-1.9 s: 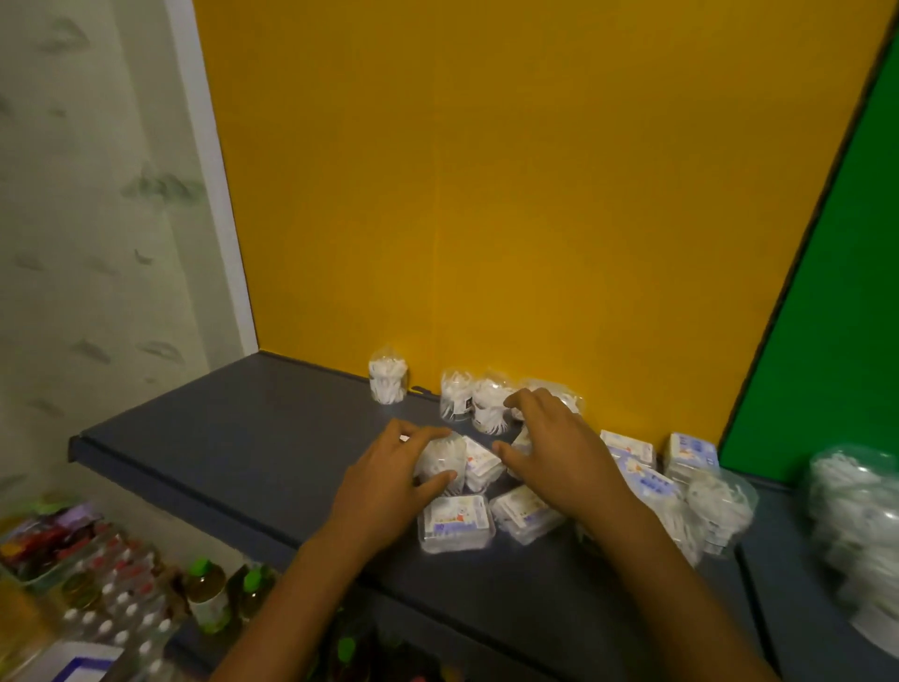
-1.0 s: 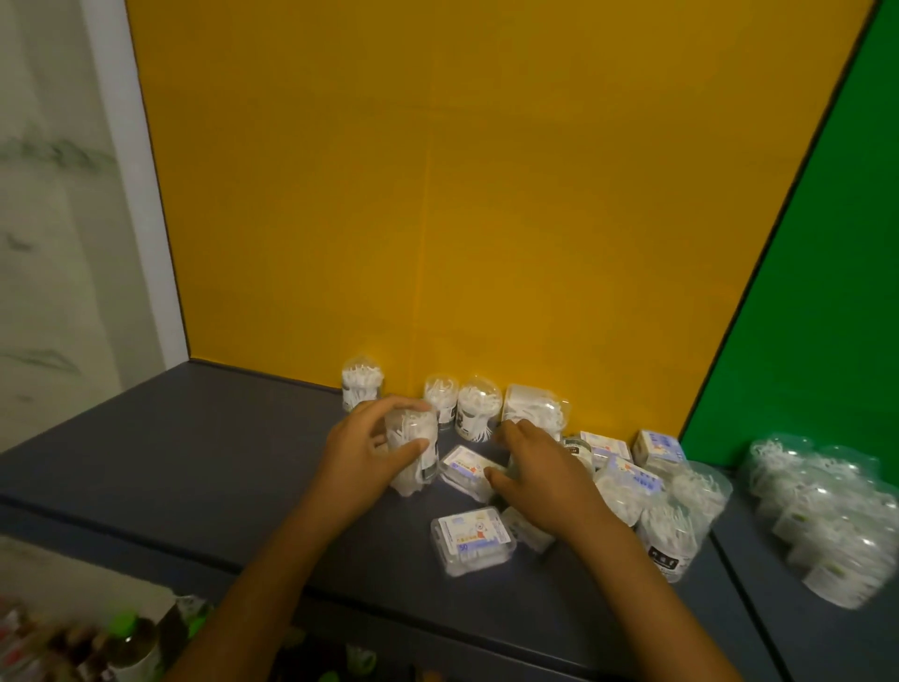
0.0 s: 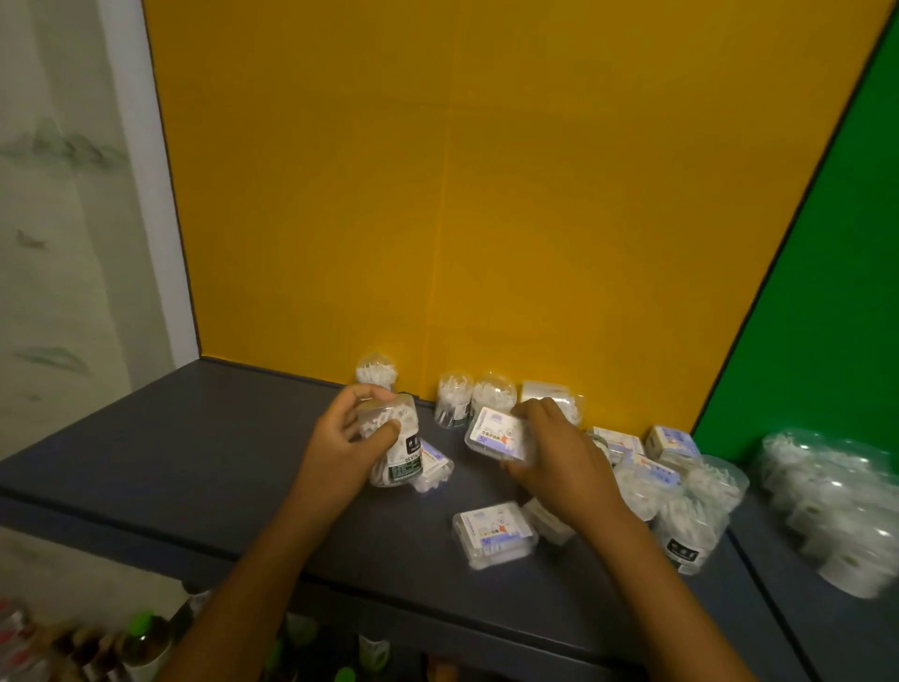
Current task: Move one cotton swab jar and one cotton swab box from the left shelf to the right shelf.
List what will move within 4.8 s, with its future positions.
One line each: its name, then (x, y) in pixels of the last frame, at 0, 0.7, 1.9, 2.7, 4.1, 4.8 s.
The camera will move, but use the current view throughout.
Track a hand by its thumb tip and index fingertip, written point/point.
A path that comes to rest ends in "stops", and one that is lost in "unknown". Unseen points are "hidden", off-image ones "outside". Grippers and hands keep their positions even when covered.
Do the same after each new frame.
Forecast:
round cotton swab jar with black label: (393, 442) (763, 595) outside outside outside outside
flat clear cotton swab box: (499, 435) (871, 575) outside outside outside outside
left hand: (398, 424)/(395, 403) (805, 572)/(769, 528) outside outside outside outside
right hand: (497, 456)/(512, 406) (894, 623)/outside outside outside outside outside

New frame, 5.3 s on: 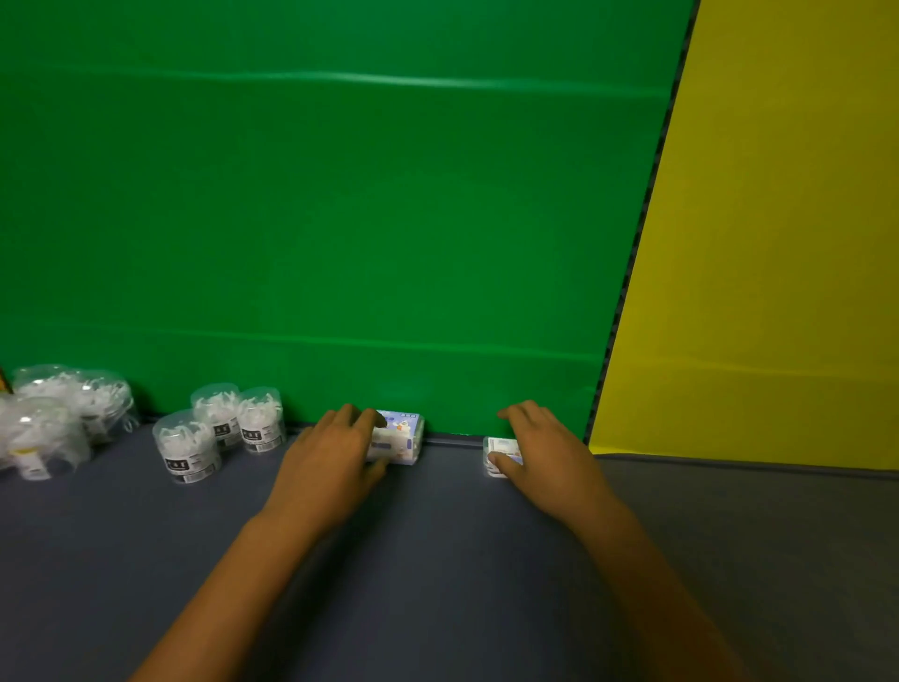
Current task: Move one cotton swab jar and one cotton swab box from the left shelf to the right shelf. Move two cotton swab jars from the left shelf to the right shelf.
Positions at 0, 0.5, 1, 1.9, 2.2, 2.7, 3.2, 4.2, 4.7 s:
left hand: (389, 451)/(383, 414) (155, 502)/(142, 449) outside outside outside outside outside outside outside
right hand: (489, 448)/(499, 410) (274, 465)/(308, 418) outside outside outside outside outside outside outside

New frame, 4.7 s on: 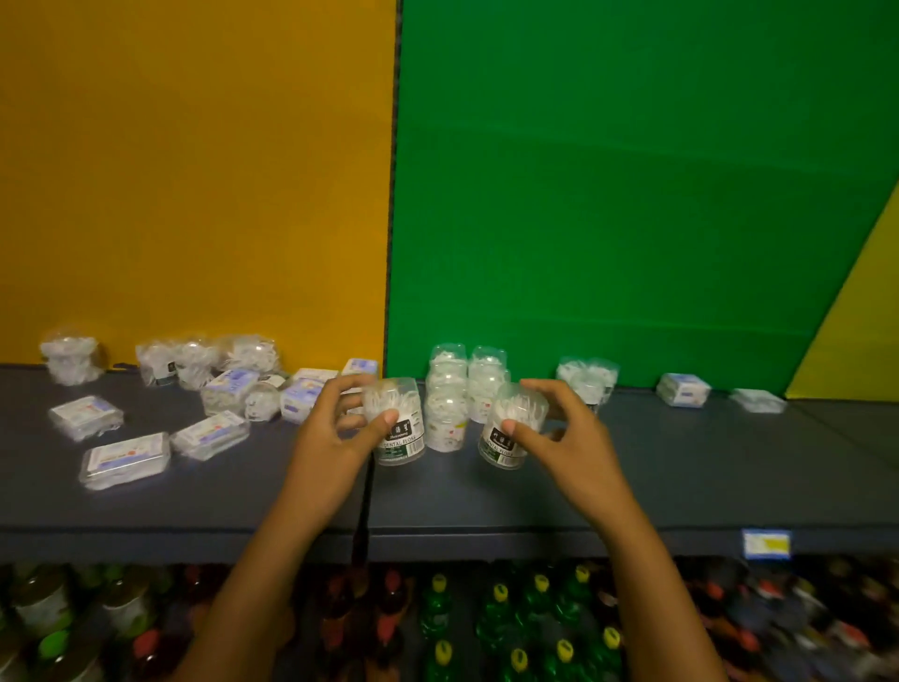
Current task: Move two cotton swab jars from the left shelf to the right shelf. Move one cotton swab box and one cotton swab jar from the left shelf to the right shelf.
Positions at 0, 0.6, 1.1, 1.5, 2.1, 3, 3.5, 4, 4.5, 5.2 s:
round cotton swab jar with black label: (396, 420) (580, 437) (586, 384) (569, 384) (587, 401) (598, 414) stops
round cotton swab jar with black label: (511, 426) (685, 450) (662, 393) (625, 390) (622, 394) (621, 389) (621, 389) (621, 389) hidden hidden
left hand: (391, 413)/(376, 381) (595, 433)/(573, 396) (596, 380)/(582, 350) (581, 379)/(568, 351) (603, 399)/(591, 371) (612, 415)/(591, 384) (529, 405)/(499, 372) (360, 483)/(316, 436) (232, 463)/(188, 422) (195, 377)/(173, 349)
right hand: (507, 423)/(520, 385) (690, 447)/(703, 409) (661, 390)/(673, 362) (624, 389)/(632, 364) (627, 388)/(625, 365) (642, 380)/(637, 363) (586, 390)/(582, 365) (434, 438)/(430, 398) (314, 401)/(314, 366) (260, 353)/(268, 328)

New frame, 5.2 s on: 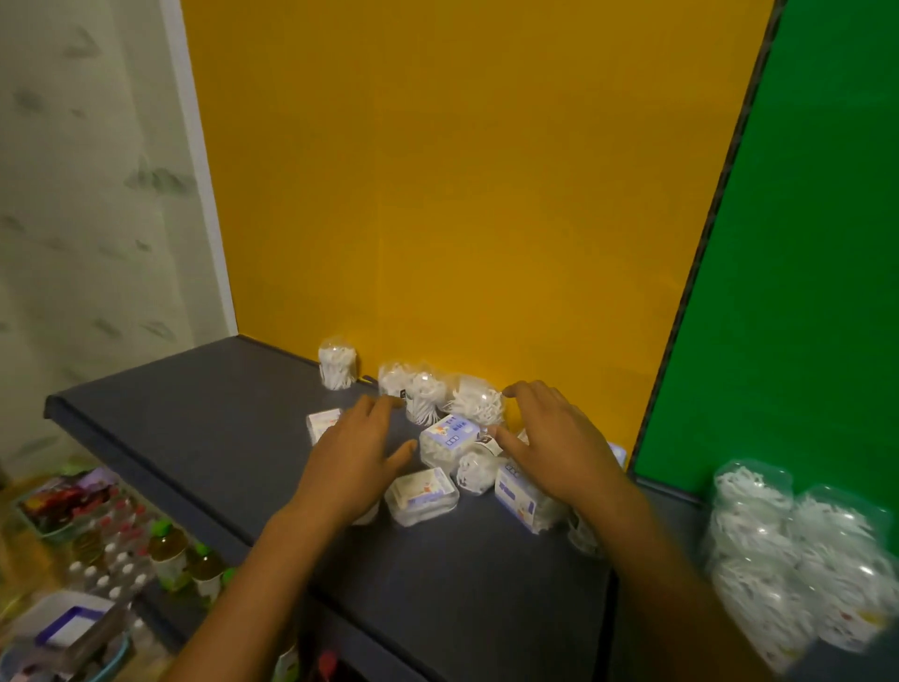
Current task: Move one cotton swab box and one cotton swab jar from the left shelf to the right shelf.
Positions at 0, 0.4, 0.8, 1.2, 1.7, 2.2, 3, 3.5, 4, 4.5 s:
cotton swab box with blue label: (449, 440) (449, 440) (449, 440) (434, 443) (406, 378) (388, 385) (447, 458) (661, 608) outside outside
round cotton swab jar with black label: (479, 467) (479, 467) (479, 467) (479, 467) (479, 467) (478, 443) (625, 513) outside outside outside
left hand: (416, 435)/(404, 395) (436, 412)/(437, 388) (440, 430)/(446, 413) (429, 440)/(428, 410) (397, 377)/(393, 360) (379, 382)/(376, 362) (438, 465)/(433, 420) (680, 653)/(643, 555) outside/(875, 525) outside
right hand: (488, 422)/(502, 389) (479, 415)/(499, 392) (470, 420)/(491, 398) (465, 407)/(488, 387) (455, 424)/(486, 420) (440, 438)/(489, 403) (598, 539)/(623, 484) outside outside outside

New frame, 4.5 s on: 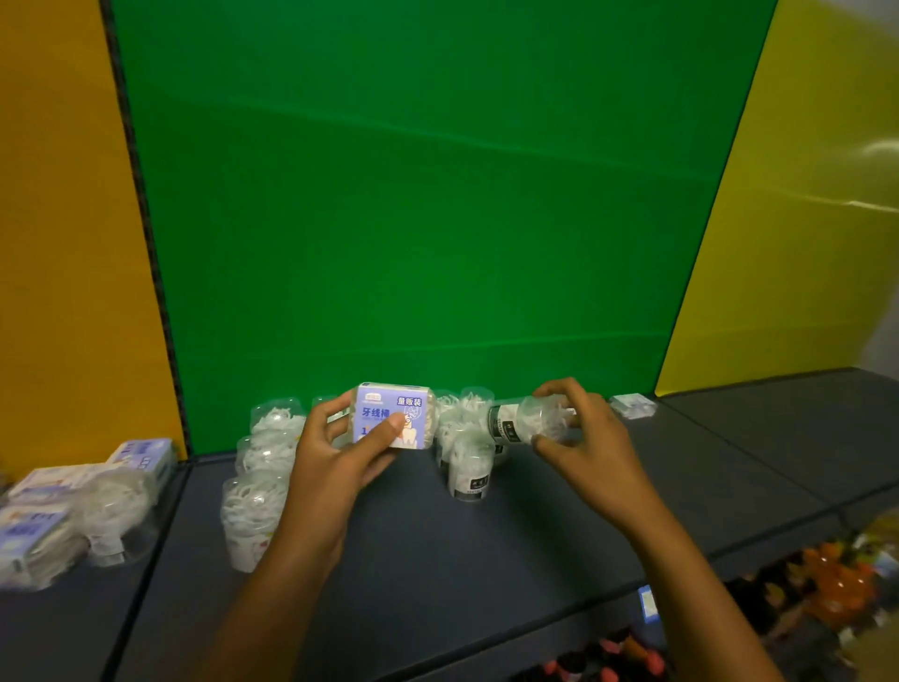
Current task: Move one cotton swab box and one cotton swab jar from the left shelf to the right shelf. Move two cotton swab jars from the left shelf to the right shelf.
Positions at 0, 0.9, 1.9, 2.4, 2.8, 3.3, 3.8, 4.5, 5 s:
cotton swab box with blue label: (392, 416) (451, 438) (565, 370) (544, 398) (540, 405) stops
round cotton swab jar with black label: (530, 420) (512, 459) stops
left hand: (397, 419)/(368, 390) (466, 441)/(429, 424) (584, 365)/(542, 346) (555, 392)/(520, 388) (550, 390)/(520, 409) (561, 389)/(522, 389) (564, 416)/(526, 387) outside/(119, 678) outside
right hand: (535, 440)/(535, 398) (518, 455)/(510, 427) (601, 396)/(600, 378) (608, 391)/(603, 374) (618, 388)/(609, 374) (624, 393)/(617, 379) (604, 403)/(594, 376) (355, 581)/(339, 509) outside

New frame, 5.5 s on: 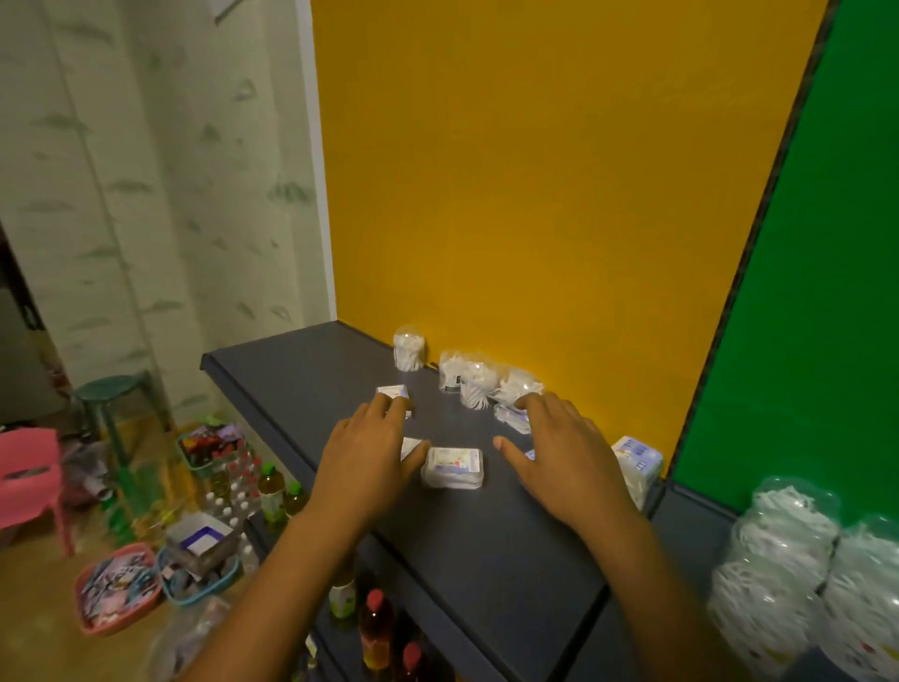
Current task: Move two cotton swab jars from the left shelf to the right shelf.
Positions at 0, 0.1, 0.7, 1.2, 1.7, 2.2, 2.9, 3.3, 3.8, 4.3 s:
large clear cotton swab jar with white and yellow label: (479, 384) (479, 384) (479, 384) (478, 382) (463, 344) (454, 335) (479, 361) (532, 478) (618, 621) (696, 661)
large clear cotton swab jar with white and yellow label: (520, 389) (520, 389) (520, 389) (520, 389) (523, 391) (522, 392) (572, 422) (655, 572) outside outside
left hand: (432, 435)/(417, 398) (437, 422)/(423, 387) (459, 365)/(461, 335) (471, 380)/(479, 341) (456, 342)/(452, 307) (446, 325)/(449, 301) (467, 352)/(475, 314) (520, 484)/(528, 409) (628, 658)/(618, 531) outside/(687, 580)
right hand: (496, 431)/(516, 401) (499, 423)/(518, 393) (498, 377)/(521, 356) (497, 374)/(520, 362) (494, 390)/(522, 362) (495, 396)/(522, 366) (525, 389)/(576, 401) (605, 607)/(647, 525) outside outside

